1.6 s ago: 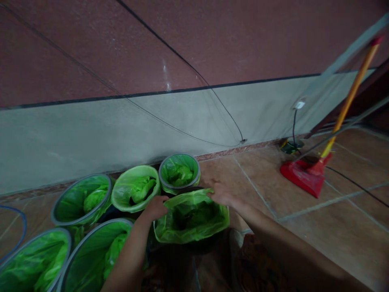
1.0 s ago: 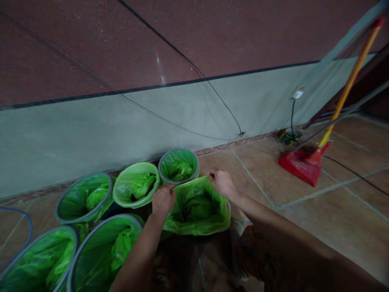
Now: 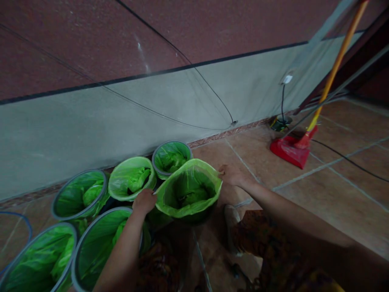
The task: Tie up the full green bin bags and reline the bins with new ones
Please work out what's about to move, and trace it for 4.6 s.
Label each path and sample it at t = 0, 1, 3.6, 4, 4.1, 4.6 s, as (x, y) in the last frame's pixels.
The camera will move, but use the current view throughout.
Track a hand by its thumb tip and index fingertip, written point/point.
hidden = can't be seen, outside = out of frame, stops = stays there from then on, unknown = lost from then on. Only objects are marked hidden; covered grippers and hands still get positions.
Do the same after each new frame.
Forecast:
green drawstring bin bag: (189, 191) (188, 191) (193, 199) (191, 197) (190, 197) (187, 195)
left hand: (156, 195)/(157, 198) (185, 222)/(189, 227) (178, 198)/(178, 201) (173, 193)/(174, 194) (173, 193)/(174, 193) unknown
right hand: (218, 177)/(219, 176) (209, 198)/(206, 203) (206, 202)/(208, 200) (207, 191)/(208, 192) (206, 189)/(208, 190) (204, 183)/(205, 186)

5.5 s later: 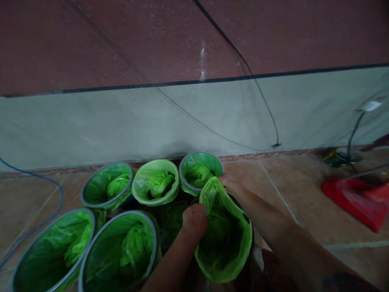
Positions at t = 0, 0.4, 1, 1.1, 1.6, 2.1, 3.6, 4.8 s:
green drawstring bin bag: (222, 231) (222, 230) (217, 226) (216, 227) (227, 243) (231, 247) (223, 236) (226, 236)
left hand: (200, 217)/(201, 216) (198, 218)/(200, 216) (189, 211)/(190, 211) (189, 211)/(189, 211) (197, 201)/(197, 198) (221, 199)/(219, 196) (221, 209)/(221, 217) (221, 212)/(223, 214)

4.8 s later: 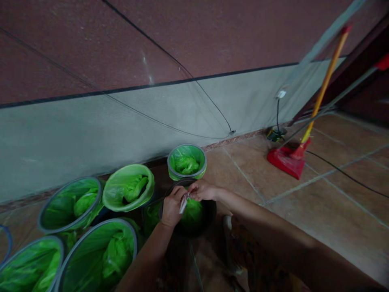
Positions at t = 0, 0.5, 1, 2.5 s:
left hand: (186, 195)/(189, 196) (178, 196)/(180, 199) (186, 189)/(185, 194) (185, 196)/(183, 194)
right hand: (190, 197)/(187, 198) (204, 188)/(202, 189) (191, 189)/(188, 192) (189, 197)/(187, 199)

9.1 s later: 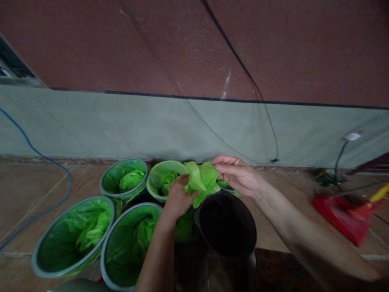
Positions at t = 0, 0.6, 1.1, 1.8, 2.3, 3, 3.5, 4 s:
green drawstring bin bag: (201, 180) (216, 201) (241, 209) (260, 245) (251, 213) (253, 204) (252, 198) (281, 222)
left hand: (201, 192)/(198, 181) (203, 181)/(204, 180) (186, 191)/(185, 192) (211, 203)/(217, 182) (191, 189)/(193, 185) (208, 194)/(202, 187) (200, 178)/(194, 175) (255, 203)/(246, 184)
right hand: (217, 167)/(213, 163) (236, 203)/(230, 192) (291, 187)/(294, 189) (343, 273)/(331, 286) (316, 197)/(321, 194) (317, 189)/(316, 190) (329, 187)/(326, 189) (258, 203)/(253, 197)

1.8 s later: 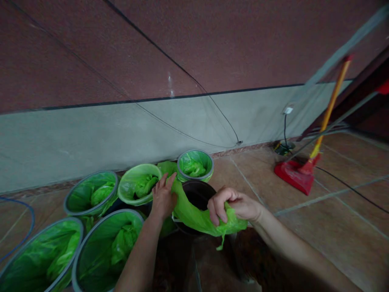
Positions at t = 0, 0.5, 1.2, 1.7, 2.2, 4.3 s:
green drawstring bin bag: (199, 215) (201, 193) (199, 185) (198, 180) (217, 193) hidden
left hand: (171, 194)/(175, 174) (149, 186)/(151, 183) (160, 186)/(158, 183) (146, 175)/(143, 174) (198, 184)/(193, 169) unknown
right hand: (224, 212)/(226, 225) (246, 166)/(249, 163) (242, 159)/(244, 160) (255, 156)/(255, 158) (197, 182)/(194, 179) (183, 255)/(183, 252)

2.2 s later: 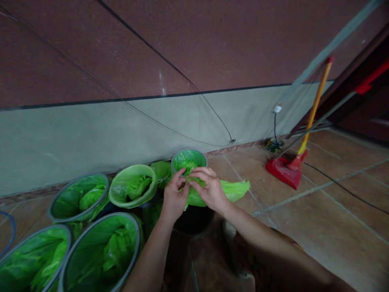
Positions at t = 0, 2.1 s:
right hand: (190, 182)/(186, 178) (176, 257)/(177, 253)

